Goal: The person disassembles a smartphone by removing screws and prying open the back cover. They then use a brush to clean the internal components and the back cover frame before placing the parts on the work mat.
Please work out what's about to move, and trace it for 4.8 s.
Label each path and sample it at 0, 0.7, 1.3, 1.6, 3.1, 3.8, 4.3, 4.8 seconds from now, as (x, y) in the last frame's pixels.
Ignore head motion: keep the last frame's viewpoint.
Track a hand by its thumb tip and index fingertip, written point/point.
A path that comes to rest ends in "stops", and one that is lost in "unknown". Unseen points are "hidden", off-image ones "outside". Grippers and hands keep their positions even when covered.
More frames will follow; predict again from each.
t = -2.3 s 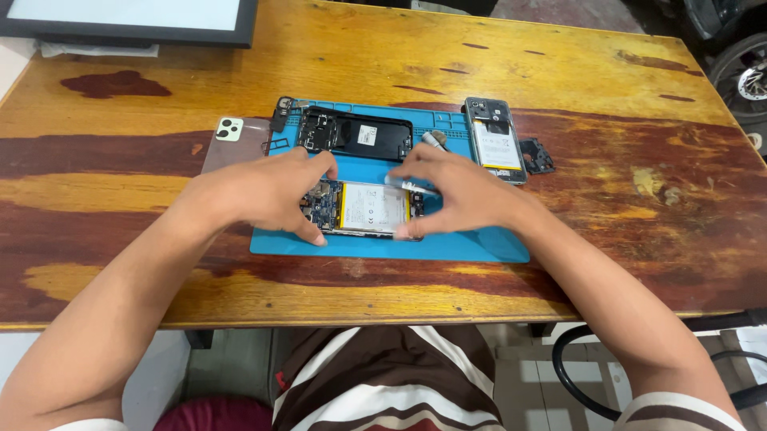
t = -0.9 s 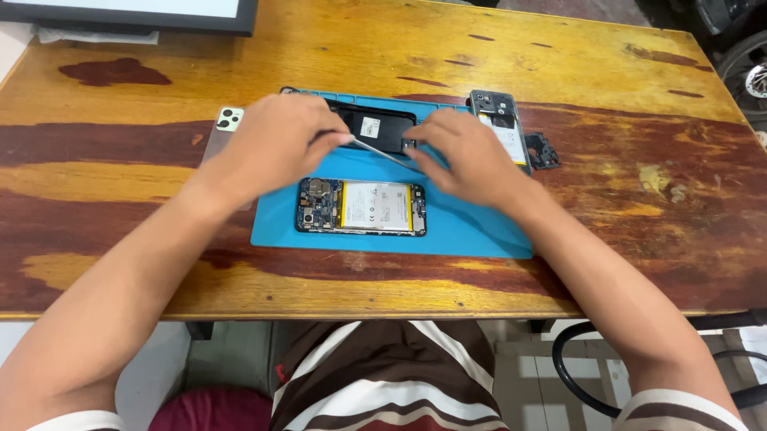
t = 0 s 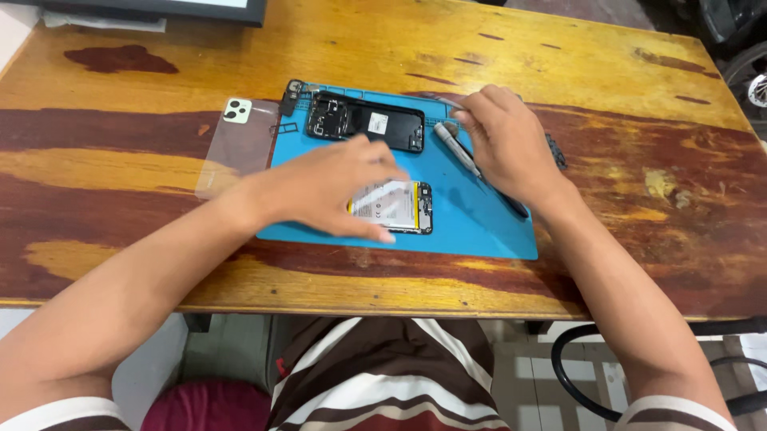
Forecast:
black phone midframe: (366, 123) (362, 123) (368, 93) (306, 101) (322, 132) (323, 134) (323, 139) (299, 99)
black cleaning brush: (485, 175) (485, 175) (481, 150) (484, 99) (425, 120) (405, 166) (404, 170) (397, 159)
thin metal pry tool: (453, 103) (479, 158) (489, 142) (494, 107) (451, 122) (438, 153) (440, 154) (432, 148)
left hand: (387, 246)/(406, 182) (329, 153)/(316, 82) (333, 100)/(312, 16) (273, 29)/(302, 4) (296, 38)/(370, 62) (297, 39)/(363, 60) (301, 46)/(355, 64) (225, 17)/(315, 18)
right hand: (452, 116)/(460, 114) (491, 183)/(497, 173) (494, 177)/(510, 164) (494, 113)/(504, 110) (445, 131)/(462, 145) (427, 168)/(437, 166) (427, 171)/(449, 175) (417, 168)/(437, 166)

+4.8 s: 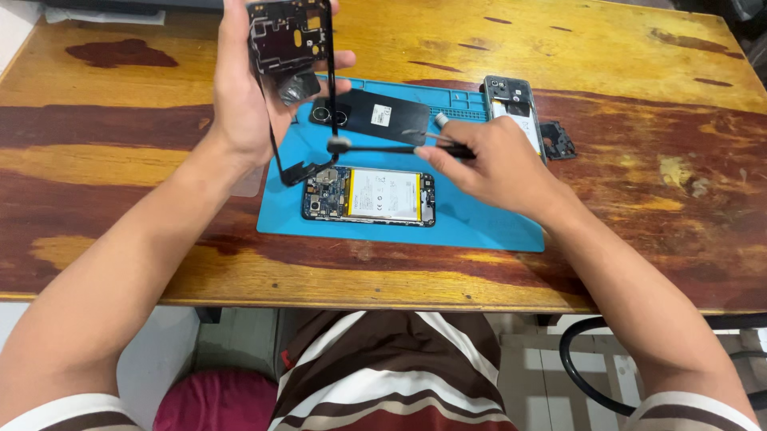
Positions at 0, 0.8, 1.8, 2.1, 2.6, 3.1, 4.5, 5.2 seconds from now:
black phone midframe: (300, 86) (344, 97) (335, 64) (363, 88) (390, 124) (388, 115) (363, 77) (376, 91)
black cleaning brush: (401, 150) (394, 159) (404, 150) (386, 170) (432, 124) (488, 59) (484, 48) (461, 66)
thin metal pry tool: (439, 138) (425, 147) (448, 134) (427, 148) (490, 102) (560, 50) (533, 51) (500, 70)
left hand: outside/(316, 1) (316, 51)/(380, 92) (267, 36)/(383, 76) (308, 56)/(407, 75) (358, 86)/(414, 89) (350, 79)/(402, 69) (315, 43)/(372, 24) (330, 57)/(385, 42)
right hand: (423, 158)/(444, 157) (415, 158)/(442, 168) (428, 151)/(453, 166) (415, 171)/(441, 173) (456, 135)/(494, 122) (520, 65)/(543, 96) (505, 62)/(528, 96) (482, 82)/(497, 111)

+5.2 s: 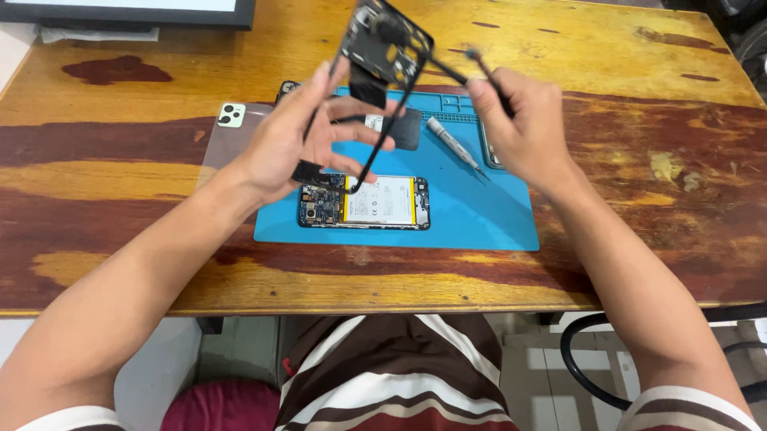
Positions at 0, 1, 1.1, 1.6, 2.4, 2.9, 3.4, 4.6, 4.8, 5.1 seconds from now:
black phone midframe: (366, 98) (330, 66) (329, 70) (333, 65) (290, 54) (320, 79) (326, 78) (385, 137) (384, 134) (388, 155)
black cleaning brush: (448, 71) (411, 115) (410, 116) (395, 149) (407, 143) (377, 206) (388, 161) (398, 153) (405, 143) (399, 162)
thin metal pry tool: (487, 73) (443, 122) (439, 126) (423, 146) (454, 137) (445, 146) (435, 154) (444, 141) (462, 143) (451, 166)
left hand: (319, 67)/(373, 51) (276, 40)/(328, 11) (277, 37)/(335, 19) (285, 45)/(329, 24) (223, 17)/(293, 14) (261, 53)/(333, 44) (262, 51)/(345, 44) (350, 106)/(408, 119) (350, 103)/(410, 121) (363, 120)/(416, 129)
right hand: (470, 86)/(486, 113) (438, 132)/(461, 149) (439, 131)/(454, 140) (422, 156)/(435, 153) (433, 148)/(469, 169) (404, 197)/(430, 210) (416, 162)/(445, 179) (426, 154)/(454, 127) (432, 139)/(465, 118) (426, 155)/(458, 128)

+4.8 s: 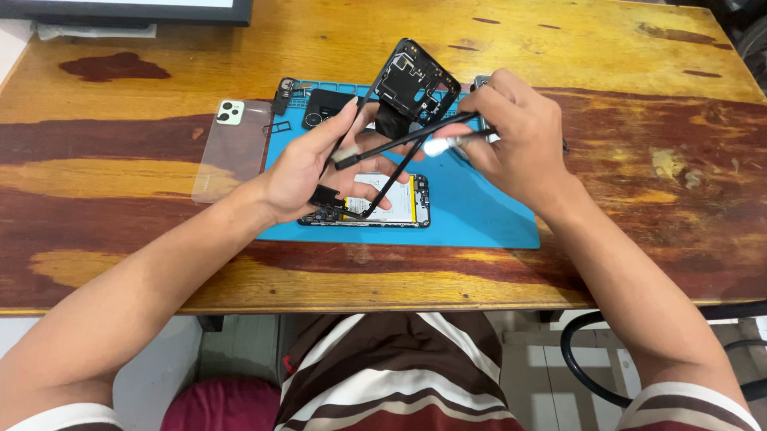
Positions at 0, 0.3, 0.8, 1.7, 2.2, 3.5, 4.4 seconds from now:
black phone midframe: (383, 129) (388, 151) (378, 131) (379, 120) (377, 128) (365, 105) (367, 125)
black cleaning brush: (405, 139) (399, 158) (445, 98) (438, 92) (471, 55) (465, 53) (456, 72)
thin metal pry tool: (463, 139) (451, 163) (522, 114) (513, 124) (533, 95) (518, 88) (511, 107)
left hand: (349, 98)/(410, 116) (363, 116)/(416, 124) (346, 99)/(411, 116) (338, 82)/(405, 91) (342, 83)/(408, 104) (323, 90)/(367, 44) (347, 135)/(379, 73)
right hand: (432, 135)/(465, 114) (426, 151)/(459, 123) (472, 95)/(514, 104) (475, 91)/(504, 115) (501, 65)/(525, 89) (491, 63)/(512, 103) (478, 79)/(499, 115)

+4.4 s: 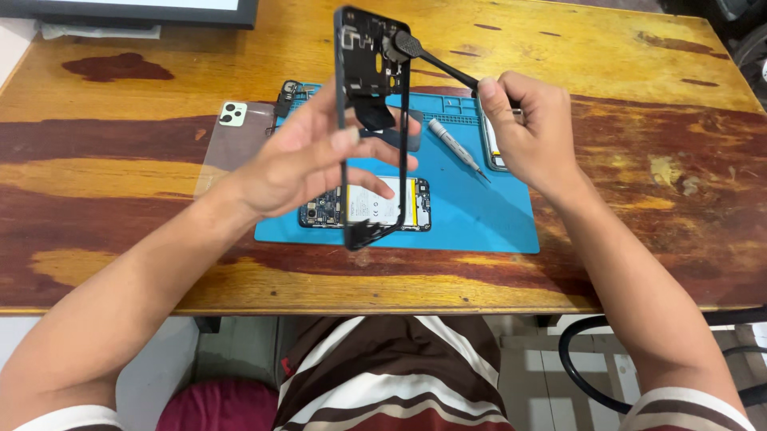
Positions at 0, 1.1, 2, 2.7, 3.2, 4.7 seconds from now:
black phone midframe: (373, 126) (367, 125) (363, 128) (353, 122) (357, 119) (357, 107)
black cleaning brush: (459, 75) (452, 84) (446, 93) (451, 84) (452, 72) (437, 125)
thin metal pry tool: (513, 111) (506, 125) (501, 135) (507, 131) (507, 115) (506, 162)
left hand: (353, 135)/(385, 75) (341, 116)/(391, 104) (342, 121)/(387, 108) (324, 108)/(386, 117) (335, 115)/(380, 94) (362, 155)/(366, 74)
right hand: (481, 83)/(501, 119) (471, 92)/(490, 120) (467, 100)/(487, 124) (472, 92)/(487, 119) (473, 83)/(491, 110) (463, 120)/(485, 140)

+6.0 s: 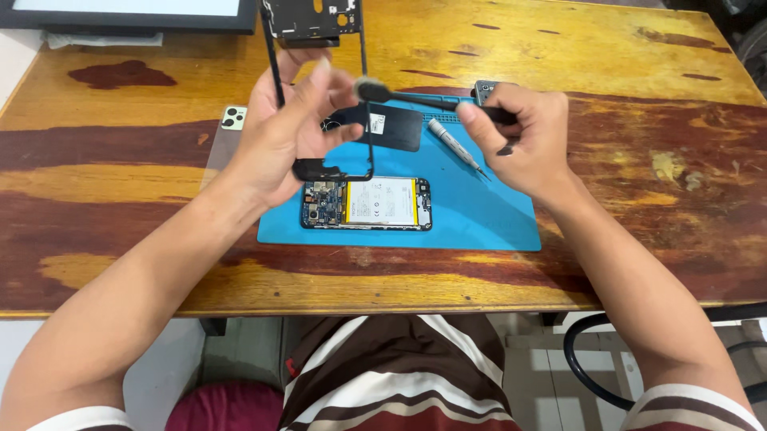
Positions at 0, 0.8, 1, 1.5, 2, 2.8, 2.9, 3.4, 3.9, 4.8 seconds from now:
black phone midframe: (324, 78) (358, 76) (363, 90) (323, 84) (339, 97) (344, 88) (346, 91) (336, 103) (314, 69) (326, 83)
black cleaning brush: (436, 104) (434, 112) (448, 97) (434, 103) (430, 98) (431, 93) (427, 94) (425, 101) (414, 100) (411, 105)
thin metal pry tool: (508, 147) (491, 146) (512, 126) (492, 138) (486, 136) (487, 136) (483, 140) (480, 145) (459, 158) (456, 156)
left hand: (320, 72)/(327, 50) (345, 93)/(336, 51) (362, 117)/(359, 58) (365, 127)/(326, 40) (378, 144)/(335, 56) (382, 158)/(334, 41) (390, 156)/(341, 38) (345, 108)/(354, 47) (318, 83)/(304, 24) (340, 111)/(323, 33)
right hand: (463, 105)/(490, 132) (453, 117)/(482, 125) (468, 97)/(502, 120) (454, 109)/(492, 131) (450, 105)/(490, 135) (450, 105)/(493, 136) (450, 103)/(486, 124) (444, 112)/(483, 133) (433, 122)/(464, 140) (429, 129)/(466, 150)

